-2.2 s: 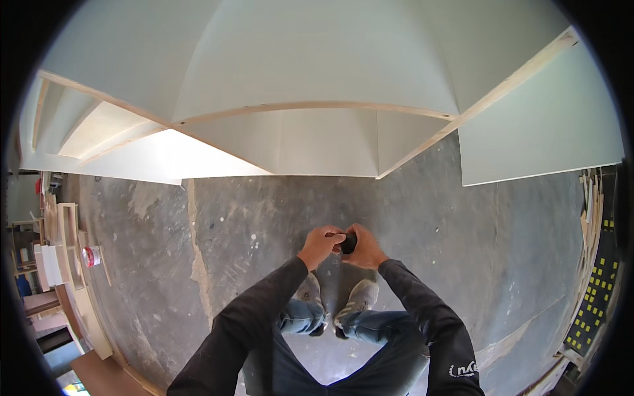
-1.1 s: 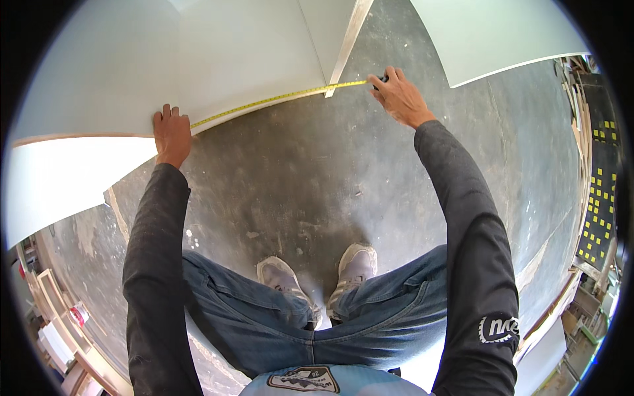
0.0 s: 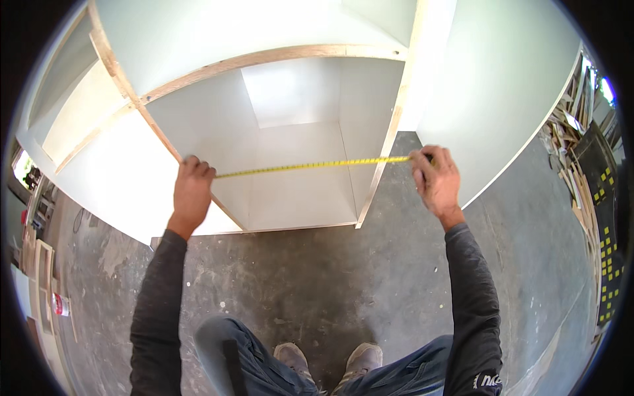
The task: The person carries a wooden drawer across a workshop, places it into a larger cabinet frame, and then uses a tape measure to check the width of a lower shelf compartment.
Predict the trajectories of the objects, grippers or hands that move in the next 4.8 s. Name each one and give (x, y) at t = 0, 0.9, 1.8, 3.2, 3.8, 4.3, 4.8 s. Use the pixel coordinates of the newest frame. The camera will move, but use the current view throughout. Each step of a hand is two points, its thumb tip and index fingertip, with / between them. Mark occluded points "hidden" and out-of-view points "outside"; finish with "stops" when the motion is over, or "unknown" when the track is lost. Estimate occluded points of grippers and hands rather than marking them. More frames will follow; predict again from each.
black tape measure with yellow blade: (424, 158) (453, 80) (446, 90) (442, 89) stops
left hand: (204, 179)/(210, 173) (148, 124)/(153, 107) (148, 122)/(153, 104) (150, 116)/(153, 109) stops
right hand: (420, 165)/(417, 157) (435, 85)/(435, 75) (428, 94)/(430, 81) (424, 91)/(427, 81) stops

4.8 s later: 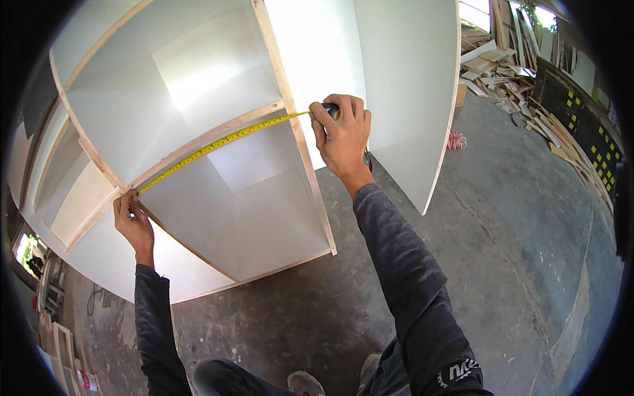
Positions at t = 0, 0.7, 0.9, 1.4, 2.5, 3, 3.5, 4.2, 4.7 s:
black tape measure with yellow blade: (330, 111) (329, 110) (338, 123) (362, 230) (348, 240) (348, 241) (348, 241) (358, 243) (355, 261)
left hand: (133, 197)/(135, 192) (133, 198)/(135, 193) (155, 214)/(156, 206) (234, 274)/(237, 267) (233, 280)/(235, 276) (234, 280)/(236, 276) (233, 279)/(235, 276) (191, 256)/(195, 255) (187, 276)/(189, 272)
right hand: (318, 120)/(315, 110) (319, 120)/(314, 110) (328, 133)/(324, 126) (356, 235)/(355, 230) (342, 243)/(341, 241) (343, 244)/(341, 243) (344, 244)/(342, 242) (351, 238)/(349, 242) (338, 256)/(347, 260)

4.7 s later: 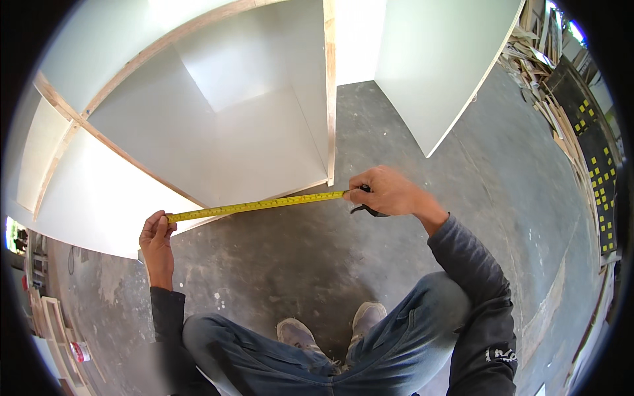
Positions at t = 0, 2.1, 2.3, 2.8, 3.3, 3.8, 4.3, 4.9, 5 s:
black tape measure with yellow blade: (371, 201) (363, 226) stops
right hand: (352, 194)/(360, 199) (341, 218)/(349, 228) (340, 218)/(351, 228) stops

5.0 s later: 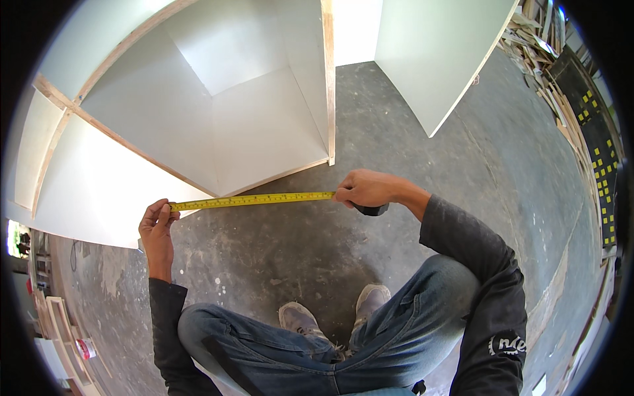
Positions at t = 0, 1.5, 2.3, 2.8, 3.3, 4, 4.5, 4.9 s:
left hand: (165, 206)/(167, 201) (165, 206)/(167, 202) (165, 206)/(168, 201) (165, 206)/(168, 201) (166, 206)/(167, 201) (167, 205)/(169, 200) (174, 201)/(177, 198) (187, 194)/(189, 192)

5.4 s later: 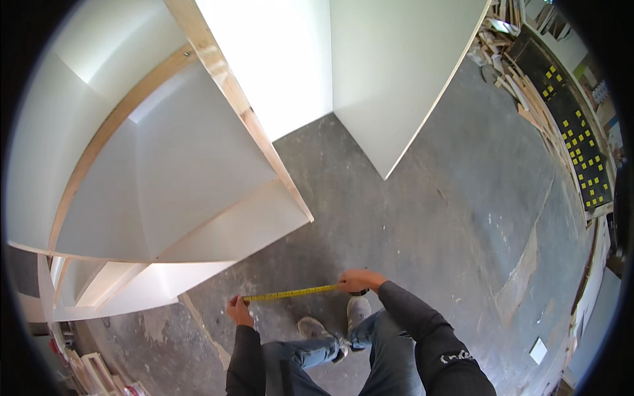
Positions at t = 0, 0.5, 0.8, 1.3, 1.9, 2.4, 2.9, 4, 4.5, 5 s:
black tape measure with yellow blade: (357, 289) (428, 347) (376, 336) (330, 287) (330, 283) (330, 282) (332, 286) (329, 284) (329, 284) (338, 300)
left hand: (239, 297)/(238, 296) (226, 246)/(220, 243) (299, 316)/(289, 308) (327, 358)/(324, 350) (326, 355)/(323, 349) (326, 352)/(324, 348) (327, 352)/(326, 347) (327, 351)/(325, 346) (326, 353)/(325, 347) (323, 362)/(322, 358)
right hand: (340, 287)/(346, 287) (428, 350)/(425, 352) (372, 327)/(369, 330) (331, 276)/(327, 280) (329, 271)/(328, 274) (329, 272)/(329, 273) (332, 275)/(332, 278) (330, 273)/(330, 274) (329, 272)/(329, 274) (339, 290)/(337, 293)

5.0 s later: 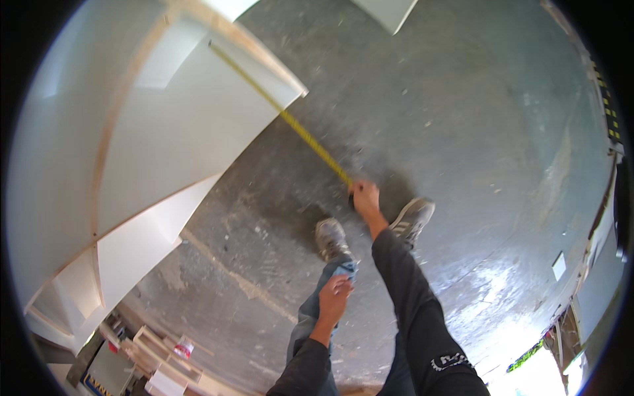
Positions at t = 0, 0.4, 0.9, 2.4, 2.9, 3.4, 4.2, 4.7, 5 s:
black tape measure with yellow blade: (356, 198) (414, 259) (346, 178) (336, 167) (337, 169) (444, 305) (458, 295) (551, 280) (564, 274)
left hand: (348, 285)/(347, 279) (336, 295)/(336, 290) (341, 296)/(340, 289) (324, 292)/(325, 287) (330, 295)/(330, 289) (316, 304)/(313, 299) (443, 195)/(433, 196) (582, 120)/(578, 117) (615, 170)/(612, 166)
right hand: (355, 184)/(352, 189) (412, 249)/(409, 254) (343, 162)/(344, 163) (334, 151)/(335, 154) (333, 155)/(333, 157) (441, 299)/(439, 301) (459, 285)/(455, 284) (558, 273)/(554, 269) (567, 263)/(563, 264)

